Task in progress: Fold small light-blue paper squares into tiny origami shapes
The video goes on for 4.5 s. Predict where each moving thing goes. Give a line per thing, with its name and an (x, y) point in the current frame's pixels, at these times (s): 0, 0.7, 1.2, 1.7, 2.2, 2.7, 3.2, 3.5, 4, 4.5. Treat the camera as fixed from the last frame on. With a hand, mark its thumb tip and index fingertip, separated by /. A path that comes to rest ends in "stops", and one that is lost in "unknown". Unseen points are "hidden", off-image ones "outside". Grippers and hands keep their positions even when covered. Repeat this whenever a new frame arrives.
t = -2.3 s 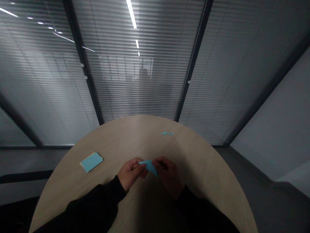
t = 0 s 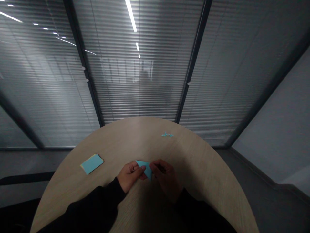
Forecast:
light-blue paper square: (146, 168) (146, 168) (146, 167) (146, 165) (146, 162) (149, 161) (150, 160) (150, 160) (147, 164) (144, 167)
left hand: (147, 166)/(147, 172) (147, 167)/(146, 173) (147, 167)/(147, 171) (147, 168)/(147, 172) (148, 167)/(147, 172) (150, 170)/(150, 170) (149, 167)/(149, 175) (149, 167)/(148, 174) (145, 163)/(146, 169) (143, 159)/(142, 166)

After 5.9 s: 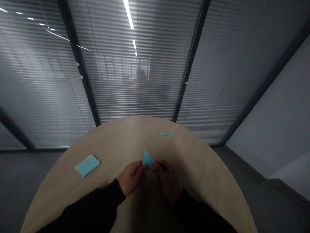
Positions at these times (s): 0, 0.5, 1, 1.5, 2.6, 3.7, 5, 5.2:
light-blue paper square: (148, 160) (151, 158) (147, 162) (145, 165) (144, 171) (147, 163) (147, 168) (147, 167)
left hand: (147, 164)/(146, 173) (147, 166)/(145, 180) (145, 165)/(145, 175) (144, 164)/(143, 173) (141, 159)/(140, 166) (141, 162)/(139, 154) (147, 171)/(146, 164) (147, 170)/(146, 166)
right hand: (153, 163)/(153, 169) (156, 160)/(156, 166) (153, 163)/(153, 169) (151, 166)/(152, 172) (146, 172)/(148, 178) (157, 165)/(153, 162) (153, 166)/(156, 161) (153, 165)/(153, 161)

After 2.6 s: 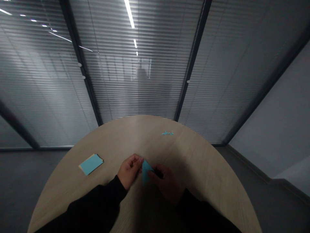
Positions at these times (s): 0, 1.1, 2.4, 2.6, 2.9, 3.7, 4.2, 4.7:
light-blue paper square: (146, 170) (149, 162) (149, 166) stops
left hand: (144, 158)/(142, 164) (143, 161)/(142, 153) (149, 169)/(149, 162) (149, 169)/(149, 165) (149, 168)/(149, 164) (148, 167)/(148, 163) stops
right hand: (149, 171)/(150, 177) (159, 164)/(155, 161) (155, 165)/(158, 160) (155, 164)/(155, 160) (153, 165)/(154, 167) (154, 163)/(155, 168) (156, 161)/(157, 165) (157, 161)/(157, 166)

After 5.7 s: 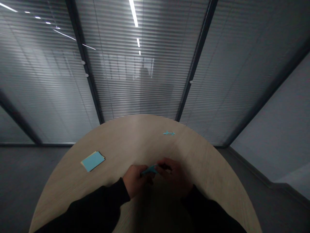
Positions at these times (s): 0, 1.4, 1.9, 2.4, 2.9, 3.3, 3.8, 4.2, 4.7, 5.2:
light-blue paper square: (151, 170) (154, 164) (154, 167) (154, 162) (152, 165) (152, 162) (153, 163) (152, 163) stops
left hand: (153, 174)/(152, 179) (154, 170)/(153, 178) (153, 166)/(152, 172) (153, 170)/(148, 173) (148, 161)/(143, 165) (146, 161)/(147, 161) (149, 170)/(150, 166) (150, 167)/(144, 168) (150, 166)/(147, 160) (149, 166)/(147, 160)
right hand: (155, 168)/(155, 168) (160, 160)/(161, 168) (158, 162)/(160, 169) (153, 164)/(156, 168) (156, 162)/(160, 162) (162, 164)/(155, 162) (160, 166)/(156, 162) (157, 168)/(159, 165) (153, 168)/(156, 161) (153, 168)/(153, 164)

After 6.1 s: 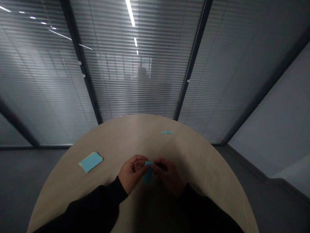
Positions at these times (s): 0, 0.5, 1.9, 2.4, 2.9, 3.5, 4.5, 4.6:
light-blue paper square: (148, 170) (149, 171) (150, 166) (150, 167) (149, 166) (148, 167) (149, 162) (151, 165)
left hand: (149, 167)/(147, 161) (148, 164)/(148, 160) (148, 164)/(145, 173) (147, 164)/(144, 173) (147, 164)/(144, 172) (148, 165)/(146, 173) (152, 167)/(152, 172) (154, 169)/(151, 175)
right hand: (151, 165)/(153, 170) (151, 164)/(152, 169) (154, 160)/(154, 165) (153, 160)/(154, 165) (153, 160)/(153, 164) (153, 161)/(152, 165) (155, 159)/(155, 163) (153, 162)/(154, 163)

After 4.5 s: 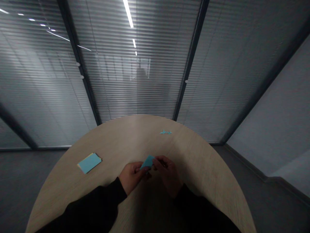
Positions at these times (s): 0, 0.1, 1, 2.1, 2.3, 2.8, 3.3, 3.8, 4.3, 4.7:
left hand: (151, 167)/(151, 172) (152, 169)/(150, 175) (148, 163)/(148, 171) (145, 163)/(145, 169) (145, 162)/(143, 169) (145, 162)/(144, 162) (144, 161)/(143, 167) (148, 172)/(148, 160) (146, 168)/(150, 162) (144, 161)/(146, 164)
right hand: (154, 159)/(153, 163) (151, 162)/(152, 163) (152, 163)/(154, 167) (152, 162)/(151, 167) (153, 161)/(151, 167) (152, 161)/(152, 167) (149, 166)/(148, 171) (151, 162)/(151, 168) (151, 161)/(154, 170) (148, 166)/(149, 166)

